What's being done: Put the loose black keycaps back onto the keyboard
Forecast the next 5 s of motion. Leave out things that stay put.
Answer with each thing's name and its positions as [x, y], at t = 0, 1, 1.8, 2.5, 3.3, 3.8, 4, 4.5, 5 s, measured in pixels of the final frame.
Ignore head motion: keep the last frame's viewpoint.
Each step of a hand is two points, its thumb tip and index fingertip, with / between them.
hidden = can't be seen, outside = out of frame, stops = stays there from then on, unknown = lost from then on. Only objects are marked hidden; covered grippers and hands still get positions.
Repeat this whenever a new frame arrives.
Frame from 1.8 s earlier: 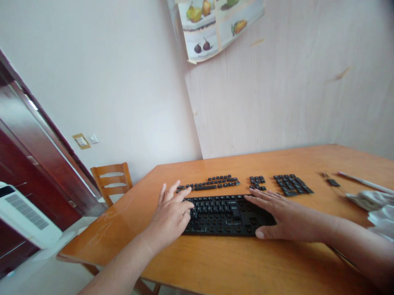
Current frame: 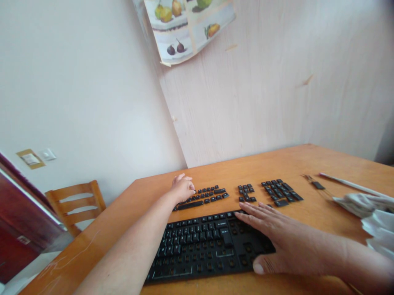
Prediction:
black keycap: [195, 191] [178, 250] [179, 255] [174, 259] [194, 242] [194, 242] [194, 242] [194, 242] hidden
black keycap: [200, 191] [200, 191] [200, 191] [200, 191] [200, 191] [200, 190] [200, 190] [194, 192] [186, 237]
left hand: [194, 193]/[193, 192] [179, 248]/[181, 246] [182, 250]/[185, 253] [173, 250]/[182, 249] [187, 200]/[189, 199] [198, 193]/[199, 190] [198, 193]/[199, 191] [193, 194]/[192, 194] [185, 240]/[187, 239]

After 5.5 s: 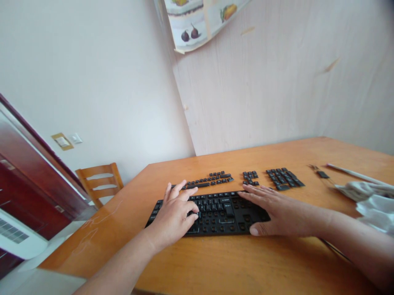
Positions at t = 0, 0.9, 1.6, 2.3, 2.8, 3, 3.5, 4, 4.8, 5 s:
black keycap: [196, 213] hidden hidden [207, 208] [207, 208] [207, 208] [207, 208] [207, 208] hidden hidden
black keycap: [211, 175] [211, 175] [211, 175] [211, 175] [210, 174] [211, 173] [210, 172] [200, 183] [202, 212] [203, 212]
left hand: [195, 215]/[196, 217] [195, 218]/[203, 220] [188, 220]/[198, 218] [195, 185]/[198, 185] [208, 176]/[208, 174] [210, 176]/[209, 174] [209, 175]/[209, 174] [201, 186]/[200, 186] [201, 214]/[203, 216] [202, 215]/[203, 217]

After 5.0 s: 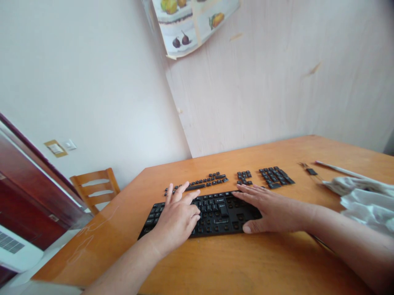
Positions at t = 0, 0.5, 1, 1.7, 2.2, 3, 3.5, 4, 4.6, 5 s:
black keycap: [198, 214] hidden hidden [206, 208] [206, 208] [206, 208] hidden hidden hidden hidden
black keycap: [210, 175] [210, 175] [210, 175] [210, 175] [211, 173] [200, 187] [202, 213] [204, 212] [207, 209] [209, 208]
left hand: [197, 216]/[199, 219] [199, 218]/[200, 225] [194, 220]/[199, 224] [200, 178]/[201, 177] [209, 176]/[210, 175] [198, 190]/[199, 190] [201, 214]/[204, 215] [203, 215]/[205, 219] [200, 214]/[203, 218] [198, 195]/[201, 197]

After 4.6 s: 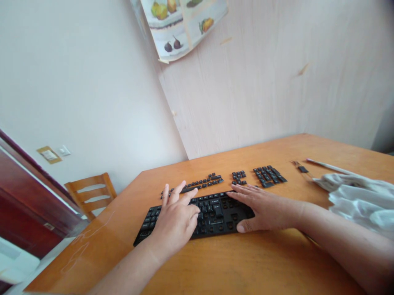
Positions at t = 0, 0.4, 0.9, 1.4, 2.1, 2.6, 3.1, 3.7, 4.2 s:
black keycap: [210, 175] [210, 175] [210, 175] [210, 174] [211, 174] [206, 172] [205, 174] [201, 194] [203, 214]
left hand: [195, 215]/[199, 219] [194, 197]/[197, 198] [206, 177]/[206, 176] [208, 177]/[210, 176] [211, 175]/[211, 177] [205, 172]/[205, 175] [204, 177]/[204, 177] [199, 197]/[199, 195] [201, 217]/[203, 217]

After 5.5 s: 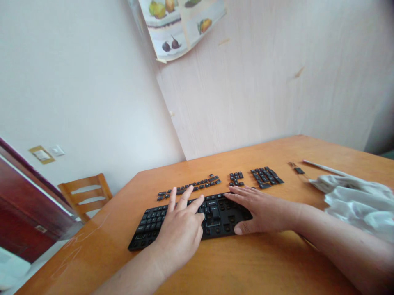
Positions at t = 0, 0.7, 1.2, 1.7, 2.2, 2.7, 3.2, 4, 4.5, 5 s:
black keycap: [211, 175] [211, 175] [211, 174] [209, 173] [201, 199] [207, 215] [208, 215] [208, 215] hidden hidden
left hand: [199, 224]/[206, 222] [204, 175]/[204, 175] [211, 176]/[209, 178] [208, 173]/[207, 175] [202, 203]/[201, 202] [208, 217]/[205, 219] [210, 218]/[208, 219] [210, 218]/[207, 219] [210, 218]/[207, 218] [217, 225]/[215, 221]

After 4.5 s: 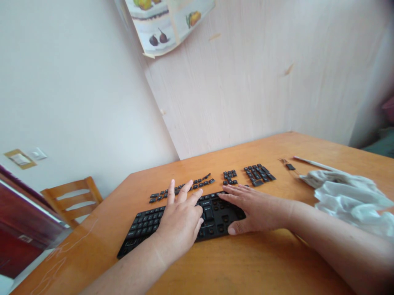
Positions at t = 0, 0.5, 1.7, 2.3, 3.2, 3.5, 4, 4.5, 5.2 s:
wide black keycap: [154, 196] [154, 196] [154, 196] [154, 196] [154, 196] [154, 196] [154, 196] [154, 198] [128, 230]
left hand: [204, 220]/[200, 220] [211, 226]/[209, 222] [121, 232]/[128, 225] [111, 236]/[130, 230] [117, 200]/[133, 202] [123, 200]/[138, 203] [130, 199]/[143, 204] stops

